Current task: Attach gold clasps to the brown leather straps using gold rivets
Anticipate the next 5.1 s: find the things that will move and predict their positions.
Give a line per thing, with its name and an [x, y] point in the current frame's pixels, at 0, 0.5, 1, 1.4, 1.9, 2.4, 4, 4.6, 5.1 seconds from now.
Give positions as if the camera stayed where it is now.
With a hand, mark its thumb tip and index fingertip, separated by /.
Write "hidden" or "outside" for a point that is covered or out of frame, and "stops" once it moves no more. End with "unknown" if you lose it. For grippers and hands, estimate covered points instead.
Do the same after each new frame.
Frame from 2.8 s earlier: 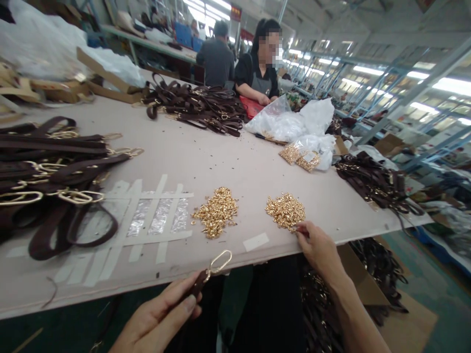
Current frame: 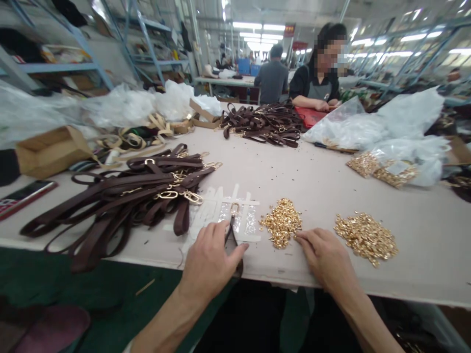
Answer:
brown leather strap with gold clasp: [231, 232] [224, 241] [238, 269] [243, 275] [257, 271] [265, 267] [277, 282] [248, 279] [247, 271]
left hand: [238, 243]/[228, 225] [226, 237]/[230, 232] [248, 267]/[252, 253] [248, 264]/[255, 279] [262, 279]/[264, 269] [274, 278]/[270, 263] [279, 296]/[282, 272] [254, 270]/[263, 289] [264, 286]/[260, 271]
right hand: [299, 239]/[298, 237] [304, 240]/[303, 243] [301, 244]/[301, 246] [302, 248]/[295, 246] [313, 251]/[303, 253] [308, 251]/[299, 256] [289, 280]/[292, 272] [340, 226]/[333, 220] [313, 237]/[317, 231]

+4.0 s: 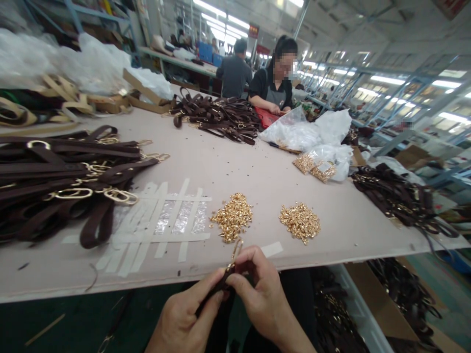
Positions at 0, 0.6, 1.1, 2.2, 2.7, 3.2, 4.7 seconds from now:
brown leather strap with gold clasp: [221, 281] [188, 286] [188, 277] [208, 280] hidden hidden hidden
brown leather strap with gold clasp: hidden hidden hidden hidden hidden [22, 204] [142, 228]
left hand: [222, 295]/[228, 269] [195, 274]/[205, 293] [203, 290]/[202, 274] [208, 291]/[218, 286] [94, 212]/[105, 199] [38, 198]/[42, 188] [167, 222]/[162, 214]
right hand: [233, 277]/[236, 268] [284, 217]/[279, 213] [259, 230]/[264, 224] [216, 280]/[226, 272] unknown

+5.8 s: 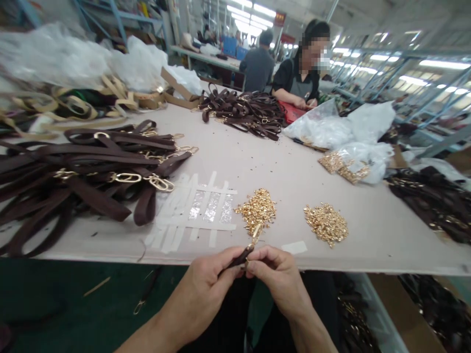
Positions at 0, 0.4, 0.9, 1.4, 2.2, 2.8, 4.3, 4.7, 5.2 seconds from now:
brown leather strap with gold clasp: [240, 258] [250, 266] [240, 255] [238, 256] [240, 253] [241, 256] hidden hidden hidden
brown leather strap with gold clasp: [175, 161] [175, 161] [175, 161] [175, 161] [175, 161] [175, 161] [182, 159] [189, 203] [205, 207]
left hand: [247, 265]/[261, 256] [243, 278]/[257, 258] [241, 262]/[244, 242] [244, 266]/[245, 256] [250, 258]/[248, 254] [245, 265]/[249, 259] [182, 162]/[178, 161] [182, 207]/[185, 200] [202, 211]/[204, 209]
right hand: [248, 264]/[249, 265] [252, 271]/[261, 269] [304, 219]/[302, 215] [307, 207]/[302, 205] [253, 259]/[249, 261] [252, 263]/[250, 269] [325, 287]/[327, 272] [258, 239]/[254, 236] [271, 241]/[270, 241]

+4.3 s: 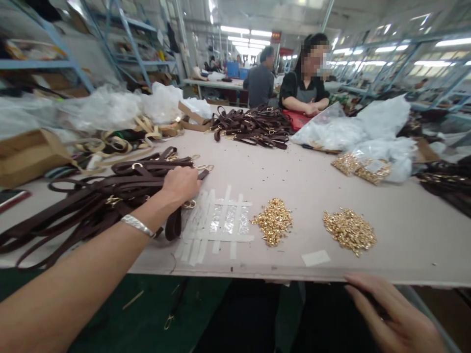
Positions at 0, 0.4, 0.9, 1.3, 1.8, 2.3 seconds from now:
brown leather strap with gold clasp: [199, 176] [208, 217] [222, 220] [229, 245] [261, 268] [248, 258]
left hand: [200, 180]/[196, 179] [203, 221]/[205, 215] [220, 224]/[222, 222] [235, 238]/[241, 243] [264, 274]/[274, 259] [250, 258]/[256, 247]
right hand: [352, 298]/[352, 282] [275, 249]/[272, 246] [289, 250]/[288, 251] [287, 255]/[284, 258] [271, 271]/[269, 269] [296, 241]/[294, 239]

